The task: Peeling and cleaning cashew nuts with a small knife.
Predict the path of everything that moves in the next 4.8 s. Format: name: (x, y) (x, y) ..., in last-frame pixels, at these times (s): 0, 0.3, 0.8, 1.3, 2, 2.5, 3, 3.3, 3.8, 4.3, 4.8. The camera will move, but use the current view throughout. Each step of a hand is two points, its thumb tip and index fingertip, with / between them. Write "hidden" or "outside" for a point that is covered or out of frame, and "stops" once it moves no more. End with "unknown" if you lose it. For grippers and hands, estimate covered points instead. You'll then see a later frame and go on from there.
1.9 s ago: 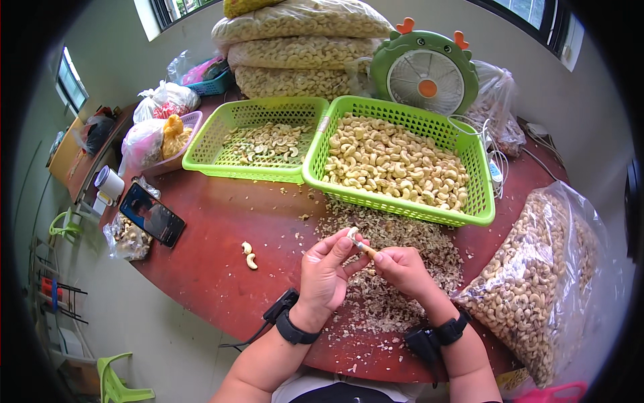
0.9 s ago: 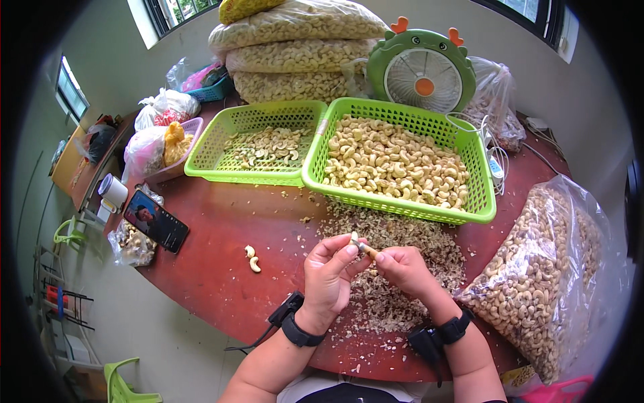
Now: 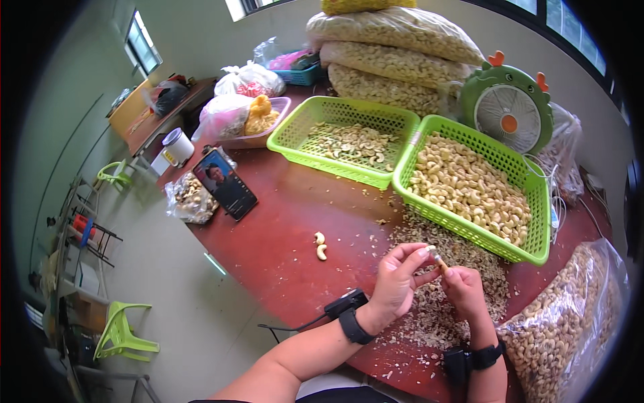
small wooden-handled knife: (442, 265) (449, 264) (437, 265) (436, 265) (451, 258) stops
left hand: (422, 254)/(424, 247) (435, 257)/(440, 246) (422, 254)/(429, 243) (419, 258)/(422, 248) (423, 256)/(427, 246) (431, 265)/(433, 251) (437, 268)/(438, 260) (435, 268)/(436, 258) (422, 257)/(424, 251) (447, 175)/(444, 154) (337, 244)/(327, 231)
right hand: (447, 269)/(445, 290) (454, 269)/(453, 288) (442, 271)/(443, 289) (440, 271)/(443, 288) (455, 265)/(457, 282) (457, 263)/(460, 279) stops

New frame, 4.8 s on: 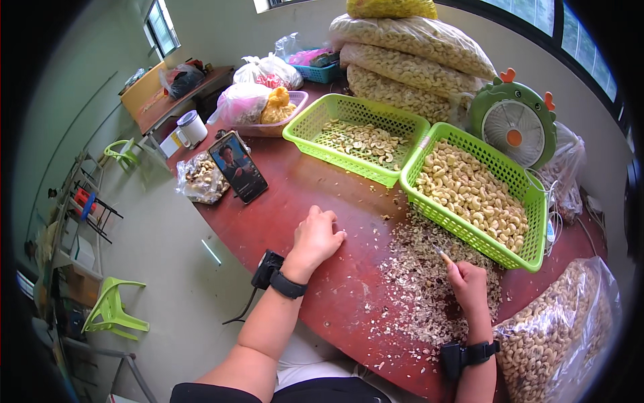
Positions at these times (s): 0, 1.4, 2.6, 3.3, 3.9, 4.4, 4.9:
cashew nut: hidden (402, 219) (416, 239) (420, 240) (422, 244) (423, 246) (427, 250)
left hand: (341, 234)/(333, 221) (399, 222)/(403, 213) (415, 233)/(420, 229) (421, 247)/(423, 235) (422, 254)/(428, 236) (421, 258)/(429, 238) (428, 260)/(434, 243)

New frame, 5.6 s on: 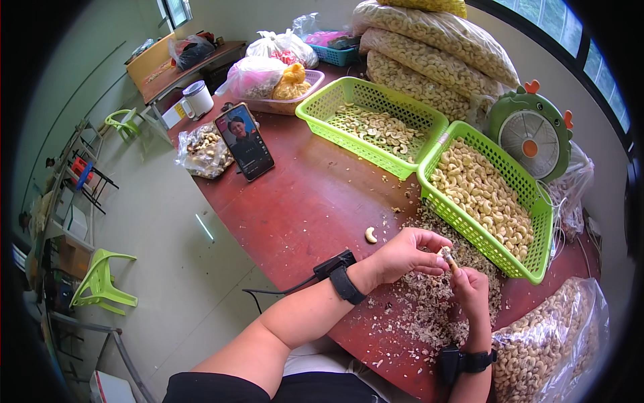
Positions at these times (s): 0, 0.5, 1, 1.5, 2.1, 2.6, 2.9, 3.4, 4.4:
left hand: (441, 260)/(449, 246) (442, 260)/(449, 245) (441, 261)/(448, 247) (438, 264)/(446, 246) (434, 258)/(441, 240) (433, 260)/(439, 245) (432, 261)/(436, 250) (431, 264)/(437, 249) (439, 260)/(431, 264)

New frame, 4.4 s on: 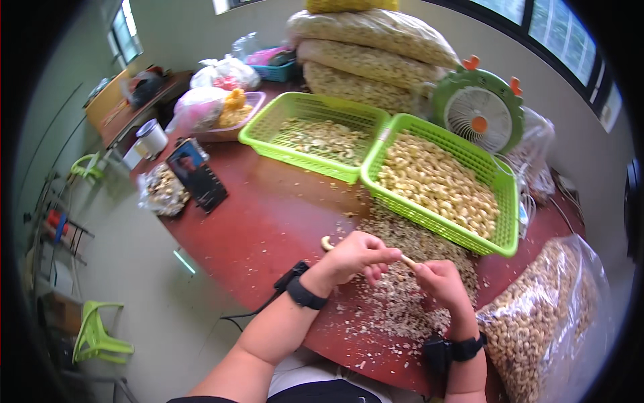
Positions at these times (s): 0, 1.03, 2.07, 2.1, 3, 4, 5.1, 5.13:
small wooden-handled knife: (409, 261) (410, 259) (402, 262) (402, 261) (406, 258) (421, 251) stops
cashew nut: hidden (388, 248) (393, 243) (392, 243) (391, 247) (373, 229) (389, 238) (388, 238)
left hand: (395, 255)/(389, 261) (389, 261)/(393, 242) (391, 259)/(397, 237) (390, 258)/(397, 237) (390, 256)/(395, 244) (377, 240)/(373, 221) (384, 244)/(382, 238) (383, 245)/(381, 239)
right hand: (413, 266)/(420, 286) (420, 265)/(422, 284) (411, 266)/(416, 287) (411, 266)/(416, 288) (413, 262)/(416, 280) (427, 256)/(432, 271) (425, 257)/(427, 276) (423, 257)/(425, 276)

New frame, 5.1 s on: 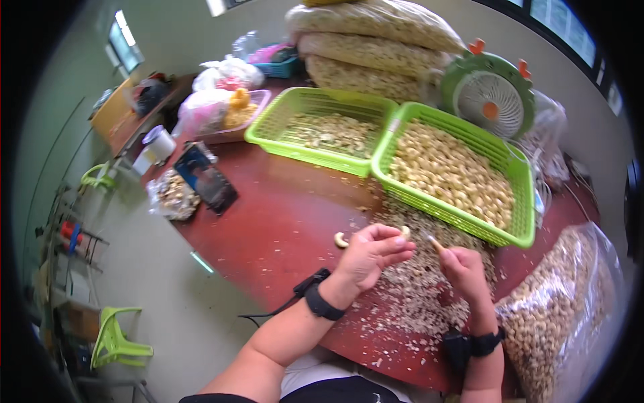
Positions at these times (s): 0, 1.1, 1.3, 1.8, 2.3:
small wooden-handled knife: (438, 246) (422, 252) (420, 251) (422, 251) (455, 235)
cashew nut: (406, 232) (408, 235) (406, 233) (407, 236) (394, 216)
left hand: (401, 239)/(399, 233) (402, 244)/(403, 232) (401, 243)/(402, 230) (403, 244)/(401, 233) (397, 226)/(387, 208)
right hand: (442, 251)/(444, 270) (429, 259)/(431, 279) (427, 258)/(429, 277) (428, 257)/(430, 276) (461, 242)/(459, 262)

